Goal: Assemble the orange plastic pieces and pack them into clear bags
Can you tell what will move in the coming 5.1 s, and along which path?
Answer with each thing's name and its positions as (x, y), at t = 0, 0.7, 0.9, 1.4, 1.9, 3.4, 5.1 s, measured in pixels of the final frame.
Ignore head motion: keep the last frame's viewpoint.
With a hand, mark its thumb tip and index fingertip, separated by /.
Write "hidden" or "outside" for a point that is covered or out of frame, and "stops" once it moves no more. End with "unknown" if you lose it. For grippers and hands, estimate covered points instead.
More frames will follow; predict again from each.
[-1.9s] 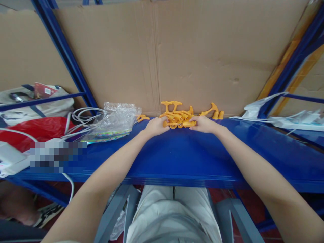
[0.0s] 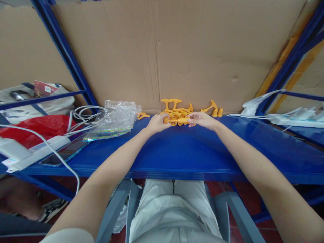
orange T-handle corkscrew: (169, 121) (170, 121) (169, 120) (169, 120) (169, 119) (173, 120) (191, 111)
orange plastic sleeve: (183, 120) (185, 121) (185, 119) (184, 119) (185, 120) (184, 120) (199, 112)
left hand: (168, 124)/(169, 119) (168, 124)/(169, 120) (168, 123)/(169, 120) (170, 123)/(169, 120) (174, 121)/(169, 120) (179, 123)/(174, 125) (147, 122)/(146, 119)
right hand: (184, 121)/(186, 119) (185, 117)/(187, 122) (185, 122)/(186, 117) (185, 118)/(187, 121) (181, 124)/(180, 117) (184, 121)/(184, 121) (191, 111)/(194, 114)

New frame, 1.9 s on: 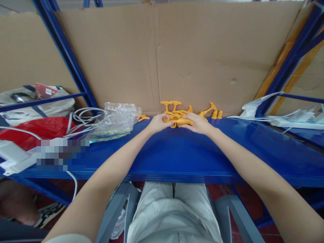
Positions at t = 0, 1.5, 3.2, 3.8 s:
orange T-handle corkscrew: (169, 121) (173, 122) (191, 113) hidden
orange plastic sleeve: (185, 122) (184, 122) (198, 114) hidden
left hand: (173, 123)/(168, 122) (179, 125)/(174, 126) (146, 124)/(146, 121) (143, 124)/(144, 121)
right hand: (181, 126)/(180, 119) (184, 123)/(184, 122) (191, 113)/(193, 116) unknown

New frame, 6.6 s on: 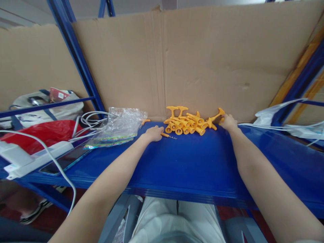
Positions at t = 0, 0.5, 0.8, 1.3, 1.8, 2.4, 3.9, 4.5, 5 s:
orange T-handle corkscrew: (165, 135) (166, 134) (166, 130) (168, 126) (170, 127) (173, 127) stops
orange plastic sleeve: (222, 120) (224, 124) (225, 126) (217, 119) (198, 125) (190, 127) stops
left hand: (160, 134)/(162, 132) (160, 134)/(162, 133) (162, 131)/(164, 131) (166, 128)/(167, 125) (169, 130)/(169, 126) (172, 130)/(172, 125) (175, 130)/(171, 125) stops

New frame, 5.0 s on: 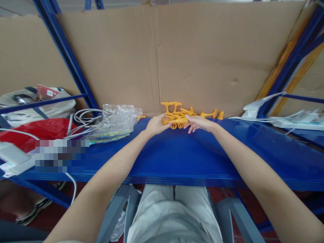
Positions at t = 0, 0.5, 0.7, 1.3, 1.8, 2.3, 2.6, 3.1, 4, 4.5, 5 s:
orange T-handle corkscrew: (168, 122) (168, 121) (168, 122) (168, 121) (168, 122) (170, 116) (189, 101) (191, 107) hidden hidden hidden
orange plastic sleeve: (182, 121) (183, 121) (182, 121) (183, 121) (182, 122) (185, 117) (200, 106) (201, 111) (203, 117) hidden hidden
orange T-handle corkscrew: (141, 117) (141, 117) (141, 117) (141, 117) (141, 117) (141, 117) (141, 117) (141, 117) (145, 118) (157, 123) (156, 121)
left hand: (170, 124)/(166, 120) (170, 124)/(167, 120) (170, 124)/(166, 120) (171, 123)/(167, 119) (170, 124)/(167, 120) (167, 118)/(166, 112) (151, 118)/(148, 112) (147, 123)/(142, 121) (153, 125)/(153, 126) (159, 123)/(162, 124) (156, 122)/(160, 122)
right hand: (183, 116)/(182, 122) (183, 114)/(184, 126) (182, 121)/(182, 121) (184, 113)/(184, 127) (182, 122)/(183, 124) (186, 115)/(187, 118) (199, 104)/(199, 108) (198, 110)/(200, 113) (201, 116)/(200, 118) (219, 115)/(220, 108) (217, 117)/(220, 113)

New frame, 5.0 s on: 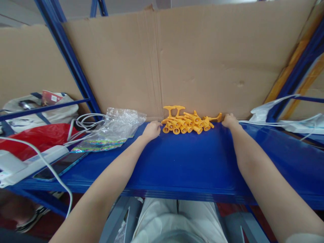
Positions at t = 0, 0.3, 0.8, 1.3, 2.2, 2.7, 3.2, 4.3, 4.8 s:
orange T-handle corkscrew: (158, 126) (157, 127) (155, 127) (155, 128) (154, 129) (154, 129) (154, 129) (155, 123) (165, 117)
orange plastic sleeve: (225, 119) (225, 120) (226, 124) (229, 125) (228, 125) (228, 126) (228, 126) (228, 122) (207, 114)
stack of clear plastic bags: (115, 130) (115, 130) (115, 130) (115, 130) (119, 124) (120, 121) hidden (121, 123) (121, 123)
left hand: (158, 127)/(162, 126) (154, 132)/(160, 126) (154, 132)/(157, 129) (154, 131)/(158, 127) (131, 127)/(128, 129) (129, 133)/(125, 135) unknown
right hand: (222, 121)/(225, 116) (225, 119)/(226, 116) (223, 122)/(227, 116) (223, 128)/(227, 125) (223, 129)/(225, 128) (222, 129)/(226, 128) (223, 129)/(225, 128) (225, 125)/(225, 122) (205, 117)/(204, 113)

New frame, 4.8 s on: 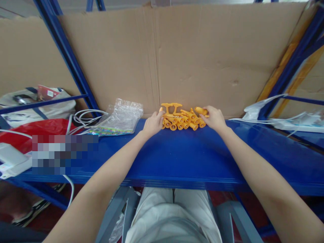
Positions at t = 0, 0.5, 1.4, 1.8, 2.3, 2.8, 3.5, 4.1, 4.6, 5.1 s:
orange T-handle corkscrew: (163, 114) (166, 118) (168, 120) stops
orange plastic sleeve: (201, 111) (190, 122) (191, 121) (187, 121) (185, 121) (185, 120) (183, 119) (182, 121) stops
left hand: (162, 118)/(163, 113) (163, 121)/(165, 116) (164, 122)/(166, 117) (169, 124)/(169, 120) (169, 125)/(169, 121) (168, 124)/(168, 120) (167, 124)/(167, 119) (170, 123)/(166, 119) stops
right hand: (201, 114)/(201, 110) (190, 124)/(187, 121) (191, 123)/(189, 120) (187, 124)/(184, 121) (186, 124)/(182, 120) (187, 125)/(184, 116) (184, 121)/(182, 118) (183, 120)/(183, 124) (183, 116)/(186, 128) (183, 118)/(185, 119)

